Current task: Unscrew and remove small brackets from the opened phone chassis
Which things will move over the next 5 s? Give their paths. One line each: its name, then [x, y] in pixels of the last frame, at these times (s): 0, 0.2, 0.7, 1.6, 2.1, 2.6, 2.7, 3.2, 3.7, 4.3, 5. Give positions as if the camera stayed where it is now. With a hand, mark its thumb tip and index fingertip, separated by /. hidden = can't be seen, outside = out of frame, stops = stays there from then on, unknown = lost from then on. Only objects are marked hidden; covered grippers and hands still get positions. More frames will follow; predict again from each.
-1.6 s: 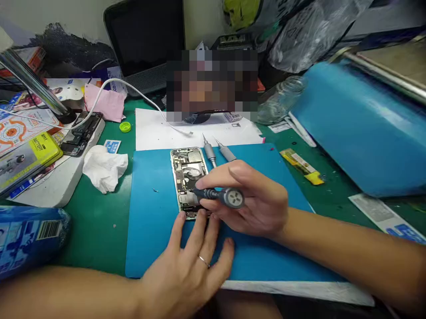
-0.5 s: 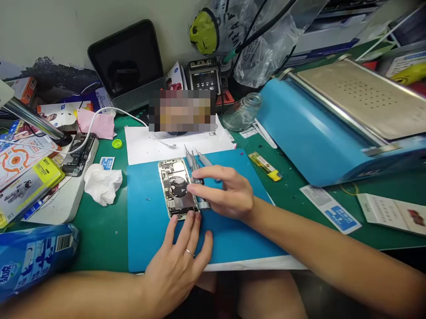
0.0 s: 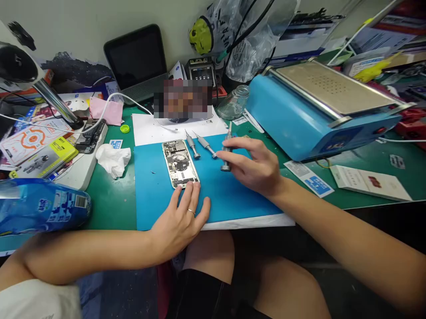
dark gray precision screwdriver: [228, 149] [240, 151] [230, 153] [230, 154] [230, 155] [231, 157] [236, 155] [241, 147] [236, 149] [231, 154] [232, 157]
left hand: [196, 218]/[207, 197] [195, 218]/[206, 197] [195, 219]/[206, 197] [198, 221]/[206, 198] [195, 221]/[206, 198] [195, 221]/[207, 197] [195, 221]/[208, 197] [205, 219]/[214, 191] [197, 219]/[210, 195] unknown
right hand: [224, 159]/[213, 157] [238, 158]/[227, 155] [226, 158]/[219, 154] [227, 159]/[216, 154] [225, 158]/[215, 153] [226, 158]/[216, 154] [228, 157]/[218, 153] [235, 150]/[224, 147] [231, 154]/[219, 150] [224, 159]/[214, 154] [225, 159]/[214, 154]

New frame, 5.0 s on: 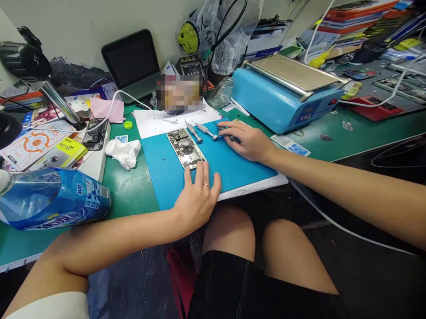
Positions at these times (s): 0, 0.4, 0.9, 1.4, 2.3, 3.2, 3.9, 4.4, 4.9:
dark gray precision screwdriver: [230, 136] [230, 130] [227, 134] [230, 129] [219, 122] [211, 124] [208, 126] [204, 126] [201, 126]
gray precision screwdriver: [206, 130] [206, 130] [206, 130] [206, 130] [206, 130] [204, 129] [204, 129] [201, 129] [197, 128]
left hand: [210, 196]/[216, 173] [211, 193]/[219, 170] [209, 192]/[216, 173] [210, 194]/[218, 174] [217, 190]/[219, 172] [214, 191]/[220, 172] [215, 193]/[221, 173] [218, 193]/[221, 173] [219, 191]/[222, 173]
right hand: [224, 139]/[214, 136] [228, 133]/[217, 131] [224, 137]/[215, 135] [230, 134]/[222, 130] [226, 124]/[214, 127] [215, 138]/[214, 138] [213, 139]/[208, 138] [207, 141]/[198, 138] [208, 147]/[202, 146]

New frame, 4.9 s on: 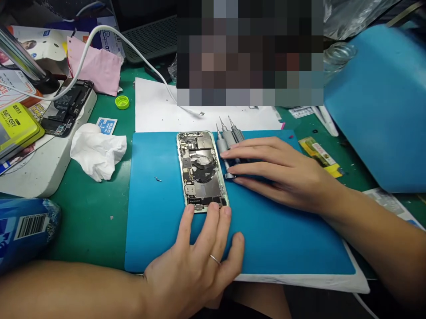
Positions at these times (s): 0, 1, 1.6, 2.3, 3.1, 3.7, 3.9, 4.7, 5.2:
gray precision screwdriver: [223, 149] [224, 165] [243, 168] [244, 181] [266, 177] [328, 154] [312, 146] [381, 157] [351, 174]
blue plastic drink bottle: [23, 230] [23, 230] [23, 230] outside outside stops
left hand: [227, 261]/[242, 232] [225, 258]/[241, 233] outside/[279, 275] unknown
right hand: [236, 178]/[226, 176] [236, 182]/[220, 181] [240, 178]/[236, 179] [238, 186]/[239, 185] [263, 182]/[244, 175] [321, 162]/[299, 151] [300, 152]/[297, 125] unknown

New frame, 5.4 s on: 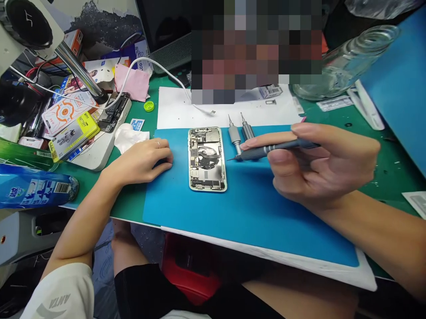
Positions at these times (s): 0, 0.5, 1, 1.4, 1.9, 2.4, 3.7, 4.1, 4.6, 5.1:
gray precision screwdriver: [274, 148] [276, 137] [235, 153] hidden hidden hidden hidden hidden hidden hidden
tiny metal bracket: [171, 164] [198, 164] [215, 150] [214, 153] [211, 155] [210, 159] [204, 158] [206, 158] [205, 156] [202, 176]
left hand: [170, 166]/[169, 168] [196, 162]/[196, 164] [206, 153]/[212, 152] [211, 162]/[214, 161] [207, 157]/[209, 154] [208, 159]/[207, 159] [202, 158]/[203, 159] [201, 157]/[202, 158] [201, 156]/[202, 158] [203, 159]/[208, 146]
right hand: [261, 156]/[303, 133] [279, 137]/[305, 104] [217, 165]/[223, 159] [217, 162]/[217, 163] [217, 160]/[214, 159] [214, 162]/[209, 163] [207, 163]/[204, 161] [207, 159]/[207, 157] [208, 159]/[207, 156] [205, 173]/[200, 177]

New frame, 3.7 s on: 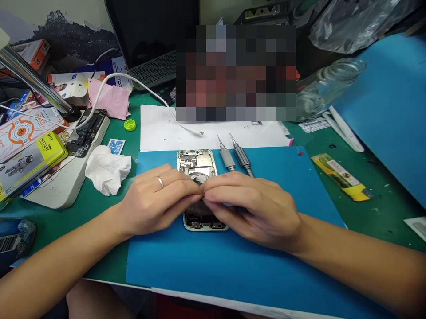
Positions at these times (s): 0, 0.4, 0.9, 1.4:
tiny metal bracket: [202, 192] [204, 192] [203, 190] [198, 214]
left hand: [201, 198]/[203, 199] [199, 195]/[202, 196] [199, 193]/[201, 196] [204, 200]/[207, 179]
right hand: [207, 201]/[205, 203] [207, 196]/[209, 198] [208, 195]/[209, 198] [204, 212]/[199, 219]

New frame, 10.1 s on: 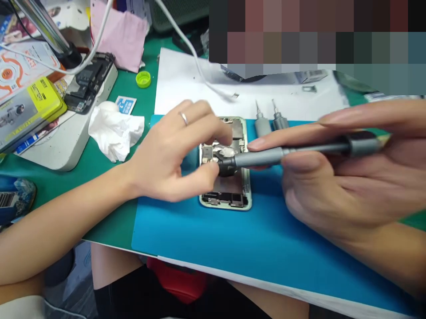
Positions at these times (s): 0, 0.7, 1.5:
gray precision screwdriver: [300, 152] [335, 124] [349, 100]
left hand: [228, 164]/[229, 154] [255, 159]/[250, 147] [246, 166]/[230, 141]

